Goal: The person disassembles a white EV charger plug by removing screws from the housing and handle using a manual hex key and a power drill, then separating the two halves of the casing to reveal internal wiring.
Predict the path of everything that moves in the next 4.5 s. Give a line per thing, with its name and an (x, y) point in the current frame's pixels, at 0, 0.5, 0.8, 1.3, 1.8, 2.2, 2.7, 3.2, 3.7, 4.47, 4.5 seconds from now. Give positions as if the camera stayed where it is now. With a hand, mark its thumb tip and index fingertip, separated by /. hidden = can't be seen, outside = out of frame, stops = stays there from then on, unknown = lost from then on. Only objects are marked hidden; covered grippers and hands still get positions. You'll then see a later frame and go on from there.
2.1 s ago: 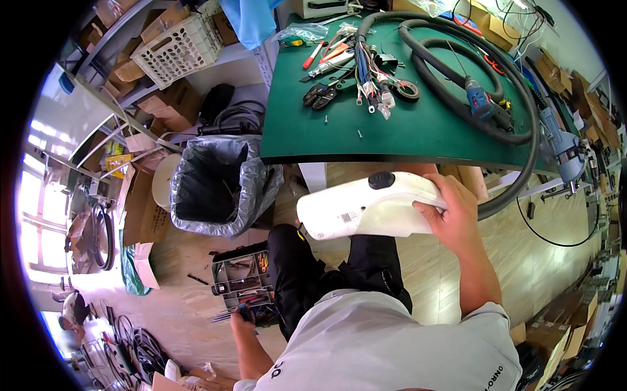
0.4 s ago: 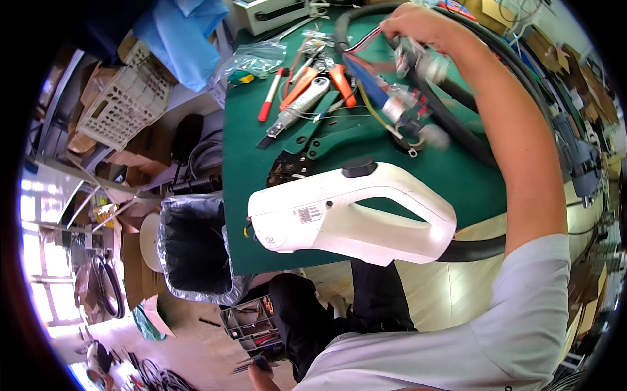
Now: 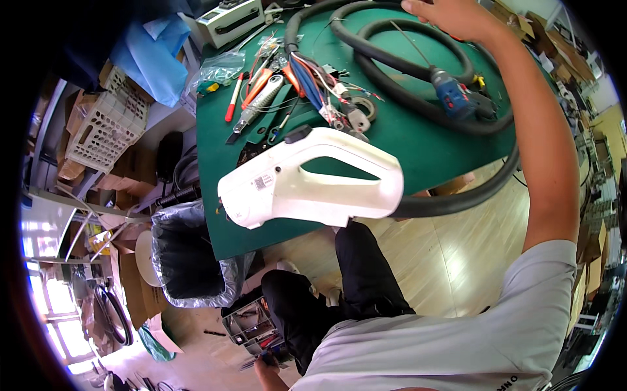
thick black charging cable: (426, 103) (452, 133) stops
hex key set in blue holder: (263, 361) (274, 371) (304, 382) (299, 375) (286, 359) (276, 347) (251, 318) stops
left hand: (258, 354)/(263, 351) (274, 367)/(275, 366) (305, 378)/(307, 377) (303, 368)/(304, 368) (291, 352)/(292, 351) (282, 342)/(282, 341) (256, 313)/(258, 315) (260, 321)/(266, 329) (278, 318)/(286, 320) (266, 319)/(268, 324) (265, 319)/(266, 323)
right hand: (405, 6)/(418, 12) (458, 220)/(453, 211) (383, 263)/(383, 257) (369, 276)/(374, 271) (387, 252)/(389, 241) (371, 247)/(369, 235) (369, 242)/(363, 232) (367, 241)/(362, 230) stops

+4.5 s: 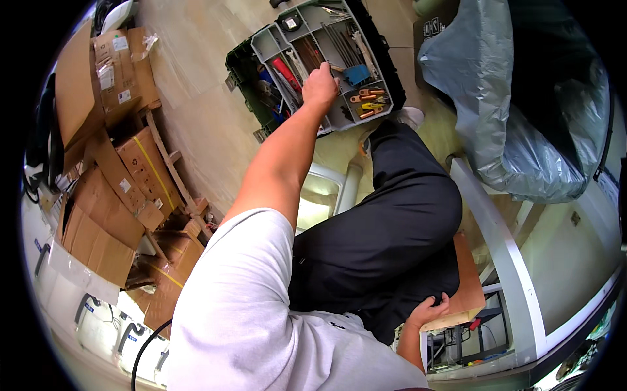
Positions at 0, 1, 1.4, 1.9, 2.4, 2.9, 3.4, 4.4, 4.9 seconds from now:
white EV charger plug: outside outside outside outside (506, 383) outside outside outside outside
long black hex key: (318, 57) (432, 342) (428, 388) outside outside outside outside stops
left hand: (336, 78)/(324, 76) (388, 342)/(392, 355) (394, 378)/(401, 383) outside outside outside outside outside outside
right hand: (433, 299)/(444, 295) (421, 365)/(434, 344) (415, 390)/(417, 383) outside outside outside outside outside outside

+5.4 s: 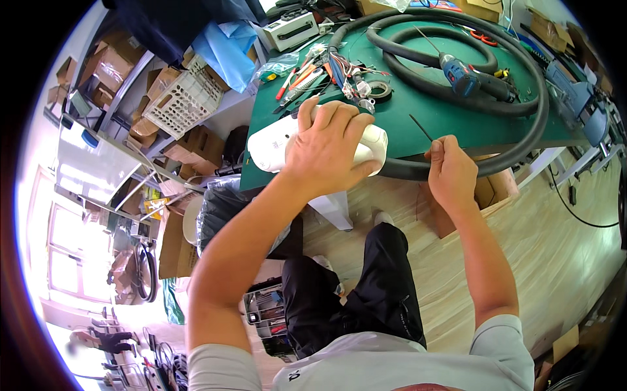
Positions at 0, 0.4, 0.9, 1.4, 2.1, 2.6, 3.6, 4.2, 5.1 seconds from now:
white EV charger plug: (309, 145) (301, 154) (296, 153) (293, 172) (314, 172) (299, 156) (295, 159) (291, 158) (290, 155)
long black hex key: (422, 130) (420, 130) (415, 114) (432, 120) (462, 122) (419, 97) (355, 203) (351, 202) (385, 194)
left hand: (370, 160)/(370, 120) (350, 179)/(354, 134) (335, 178)/(332, 135) (343, 198)/(341, 185) (358, 206)/(353, 201) (332, 194)/(325, 196) (326, 189)/(315, 183) (347, 206)/(319, 187) (353, 198)/(329, 188)
right hand: (433, 143)/(437, 149) (430, 143)/(435, 148) (418, 129)/(424, 130) (432, 137)/(436, 136) (458, 137)/(460, 134) (426, 109)/(426, 110) (379, 207)/(374, 201) (372, 206)/(364, 195) (396, 193)/(395, 216)

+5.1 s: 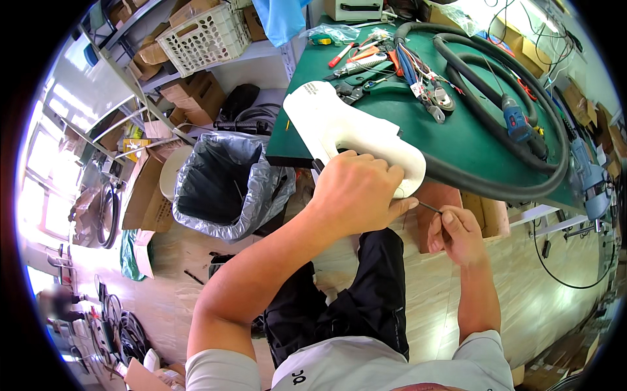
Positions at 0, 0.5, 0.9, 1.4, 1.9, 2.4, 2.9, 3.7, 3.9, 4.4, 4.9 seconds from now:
white EV charger plug: (345, 132) (349, 132) (347, 129) (360, 139) (366, 150) (362, 148) (361, 149) (348, 131) (355, 136) (361, 139) (365, 138)
long black hex key: (429, 206) (438, 209) (417, 111) (402, 115) stops
small silver hex key: hidden hidden hidden hidden hidden hidden hidden (448, 113) (447, 195) (422, 198) (412, 196)
left hand: (407, 203)/(383, 184) (408, 208)/(383, 184) (411, 201)/(388, 183) (416, 205)/(396, 195) (395, 200)/(386, 205) (394, 197)/(385, 206) (395, 198)/(385, 203) (411, 199)/(389, 183) (404, 198)/(386, 176) stops
right hand: (446, 210)/(434, 231) (456, 220)/(457, 215) (442, 126)/(446, 123) (361, 50)/(361, 48) (355, 45)/(361, 43) (358, 46)/(362, 43) (357, 44)/(369, 40) (480, 119)/(465, 106) (476, 209)/(468, 195) (447, 212)/(439, 200) (428, 205)/(421, 193)

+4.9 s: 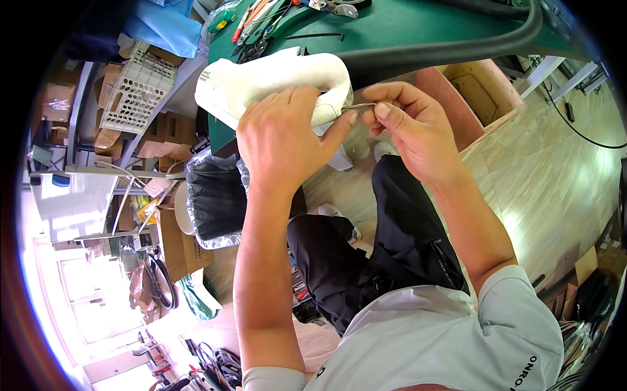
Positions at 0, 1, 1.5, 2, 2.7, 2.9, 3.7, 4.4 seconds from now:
small silver hex key: (359, 106) (355, 110) (354, 110) (349, 113) (350, 112) (350, 111) stops
left hand: (351, 112)/(313, 107) (347, 115)/(311, 113) (347, 115)/(312, 110) (344, 119)/(312, 105) (341, 123)/(309, 106) (344, 122)/(311, 105) (326, 118)/(306, 105) (327, 119)/(312, 93)
right hand: (383, 105)/(368, 98) (374, 112)/(364, 105) (370, 113)/(363, 111) (363, 117)/(359, 112) (366, 112)/(365, 97) (366, 108)/(365, 92) (361, 116)/(366, 110) (363, 116)/(371, 108)

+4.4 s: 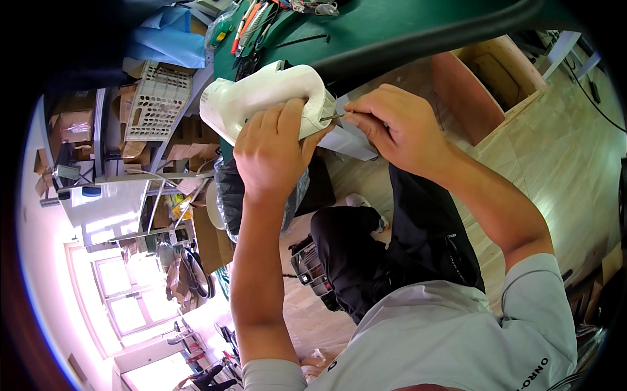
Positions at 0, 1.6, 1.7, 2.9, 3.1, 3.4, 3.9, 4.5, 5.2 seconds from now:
white EV charger plug: (265, 96) (263, 93) (261, 92) (227, 70) (248, 79) (248, 83) (259, 96) (249, 105) (252, 103)
small silver hex key: (333, 116) (325, 112) (329, 107) (389, 128) (382, 139) (379, 147) (384, 123) (343, 104) (293, 120)
left hand: (322, 126)/(301, 104) (304, 119)/(289, 102) (302, 119)/(288, 98) (267, 90)/(262, 75) (284, 99)/(281, 84) (284, 101)/(276, 86) (272, 124)/(266, 106) (257, 146)/(246, 125) (276, 158)/(252, 123)
right hand: (350, 123)/(357, 114) (340, 111)/(346, 101) (342, 107)/(348, 98) (414, 126)/(403, 139) (410, 131)/(400, 145) (407, 140)/(398, 151) (416, 126)/(408, 118) (356, 121)/(357, 98) (327, 152)/(332, 124)

